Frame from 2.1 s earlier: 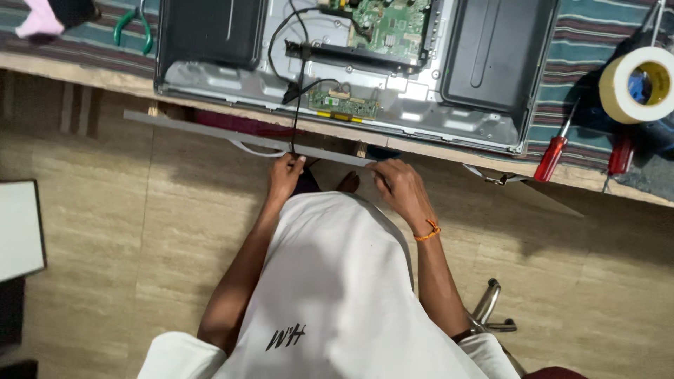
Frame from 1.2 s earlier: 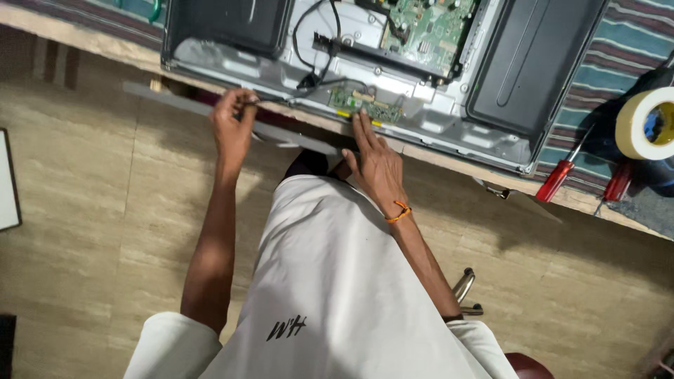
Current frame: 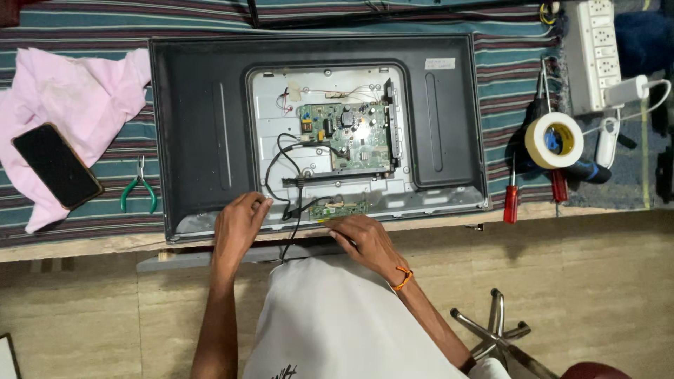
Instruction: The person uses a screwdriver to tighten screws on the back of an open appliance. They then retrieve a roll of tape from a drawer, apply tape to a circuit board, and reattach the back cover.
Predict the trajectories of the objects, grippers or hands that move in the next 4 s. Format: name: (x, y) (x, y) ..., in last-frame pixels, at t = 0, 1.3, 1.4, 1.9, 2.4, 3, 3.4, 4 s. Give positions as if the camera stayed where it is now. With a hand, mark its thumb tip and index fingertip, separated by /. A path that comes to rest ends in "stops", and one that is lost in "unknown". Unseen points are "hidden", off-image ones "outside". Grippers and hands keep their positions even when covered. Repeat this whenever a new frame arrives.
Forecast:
left hand: (272, 203)/(264, 203) (273, 215)/(265, 214) (269, 221)/(262, 221) (280, 213)/(275, 212) (329, 159)/(324, 153) (333, 166)/(330, 160) (335, 163)/(331, 158) (312, 165)/(310, 157)
right hand: (334, 235)/(330, 224) (456, 6)/(455, 2) outside outside outside unknown

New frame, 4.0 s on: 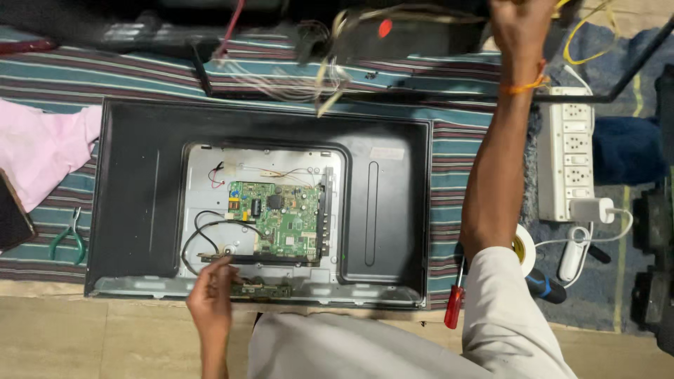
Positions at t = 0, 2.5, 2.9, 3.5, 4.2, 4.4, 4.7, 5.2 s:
long black plastic TV cover: (416, 26) hidden (295, 59) (280, 136) (290, 148) (291, 153) (291, 139) (268, 151)
yellow wire bundle: (590, 37) (590, 37) (590, 37) (590, 37) (478, 81) (476, 85) (472, 80) (479, 95)
left hand: (226, 269)/(228, 259) (181, 234)/(196, 230) (279, 168)/(257, 138) (294, 120)/(312, 92) (291, 129)/(285, 123) (293, 128)/(287, 120) (290, 118)/(284, 109) (225, 159)/(234, 143)

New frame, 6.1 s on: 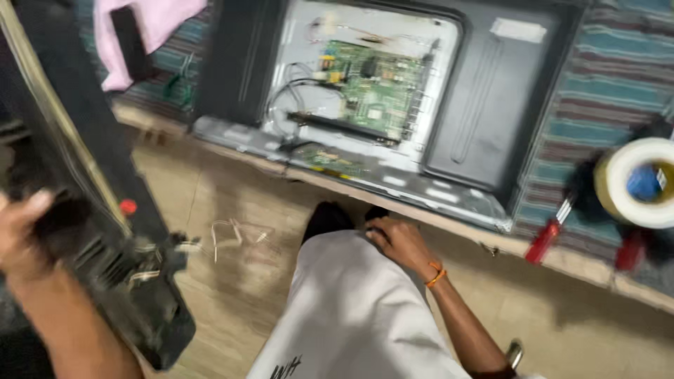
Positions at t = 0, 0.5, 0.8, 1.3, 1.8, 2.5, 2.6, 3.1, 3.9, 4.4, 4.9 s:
long black plastic TV cover: (68, 147) outside outside (35, 223) outside (29, 217) (21, 217) (37, 208) (54, 244) (115, 226) (156, 211)
red-handled paintbrush: hidden hidden hidden hidden outside outside outside (11, 226) (181, 268) outside outside
black power cord: (292, 147) (295, 132) (301, 121) (298, 149) hidden hidden hidden (302, 160) stops
left hand: (55, 189)/(33, 128) outside outside outside/(20, 222) outside (25, 243)/(40, 227) (11, 238)/(25, 222) (16, 253)/(45, 230) (4, 285)/(6, 270) (95, 252)/(106, 229) (144, 233)/(147, 220)
right hand: (371, 234)/(370, 224) (292, 203)/(293, 187) (283, 173)/(283, 159) (261, 181)/(263, 173) outside outside outside (30, 241)/(27, 228) (188, 267)/(170, 255) outside outside

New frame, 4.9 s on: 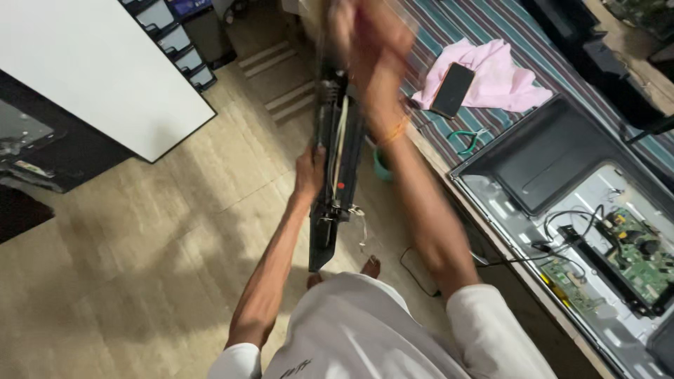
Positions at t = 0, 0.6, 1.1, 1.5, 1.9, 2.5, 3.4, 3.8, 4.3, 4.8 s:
long black plastic TV cover: (337, 142) (300, 115) (256, 89) (170, 110) (241, 99) (350, 215) (411, 238) (457, 273) outside outside
red-handled paintbrush: (363, 21) (352, 175) (339, 221) (387, 94) hidden hidden hidden hidden hidden hidden
black power cord: (532, 258) (532, 258) (532, 258) (532, 258) (532, 258) (532, 258) (532, 258) (532, 258) (498, 226) (483, 230)
left hand: (320, 150)/(318, 139) (279, 128)/(285, 116) (226, 97)/(229, 89) (170, 158)/(171, 148) (227, 136)/(224, 128) (343, 219)/(357, 207) (440, 298)/(441, 293) (468, 343)/(463, 329) (437, 238)/(432, 225) (442, 251)/(438, 242)
right hand: (331, 73)/(339, 47) (337, 163)/(336, 137) (336, 232)/(333, 223) (393, 80)/(387, 87) (323, 99)/(320, 94) (378, 266)/(408, 236) (447, 378)/(418, 322) outside/(421, 324) outside outside

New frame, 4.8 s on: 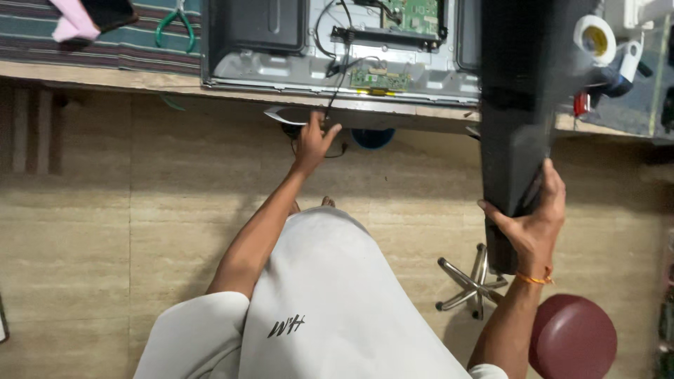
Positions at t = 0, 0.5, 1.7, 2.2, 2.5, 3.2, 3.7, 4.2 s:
long black plastic TV cover: (521, 105) (459, 146) (355, 134) (339, 116) (344, 110) (335, 124) (303, 141) (303, 138)
black power cord: (337, 89) (323, 55) (326, 73) (333, 86) stops
left hand: (334, 127)/(324, 122) (311, 67)/(310, 75) (324, 117)/(321, 95) (305, 139)/(291, 89) (274, 141)/(255, 65) (256, 153)/(250, 84) (248, 154)/(257, 91) (251, 153)/(250, 92)
right hand: (482, 206)/(547, 163) (474, 224)/(502, 178) (395, 156)/(375, 120) (377, 141)/(356, 102) (378, 141)/(359, 95) (380, 102)/(383, 83) (285, 97)/(288, 91) (291, 67)/(291, 64)

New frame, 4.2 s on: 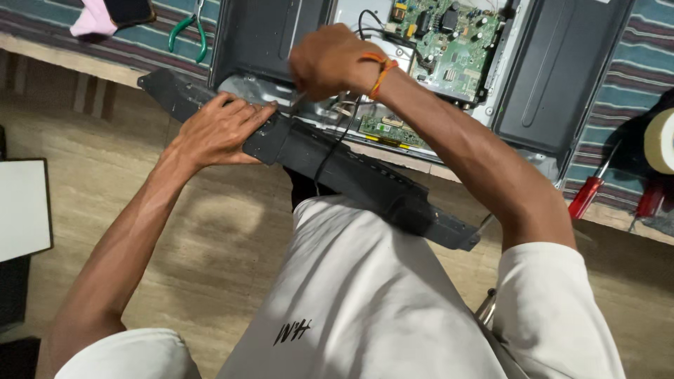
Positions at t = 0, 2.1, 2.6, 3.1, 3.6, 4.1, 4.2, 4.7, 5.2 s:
long black plastic TV cover: (316, 158) (327, 146) (339, 147) (378, 140) (373, 131) (376, 124) stops
left hand: (261, 163)/(270, 104) (264, 161)/(268, 91) (270, 157)/(274, 88) (289, 158)/(285, 87) (303, 150)/(301, 79) (307, 143)/(298, 90) stops
right hand: (317, 85)/(318, 82) (315, 32)/(304, 7) (410, 197)/(430, 142) (463, 194)/(473, 144) (469, 190)/(480, 144) (470, 184)/(486, 142) (470, 184)/(489, 142) (472, 179)/(493, 144) (473, 188)/(495, 156)

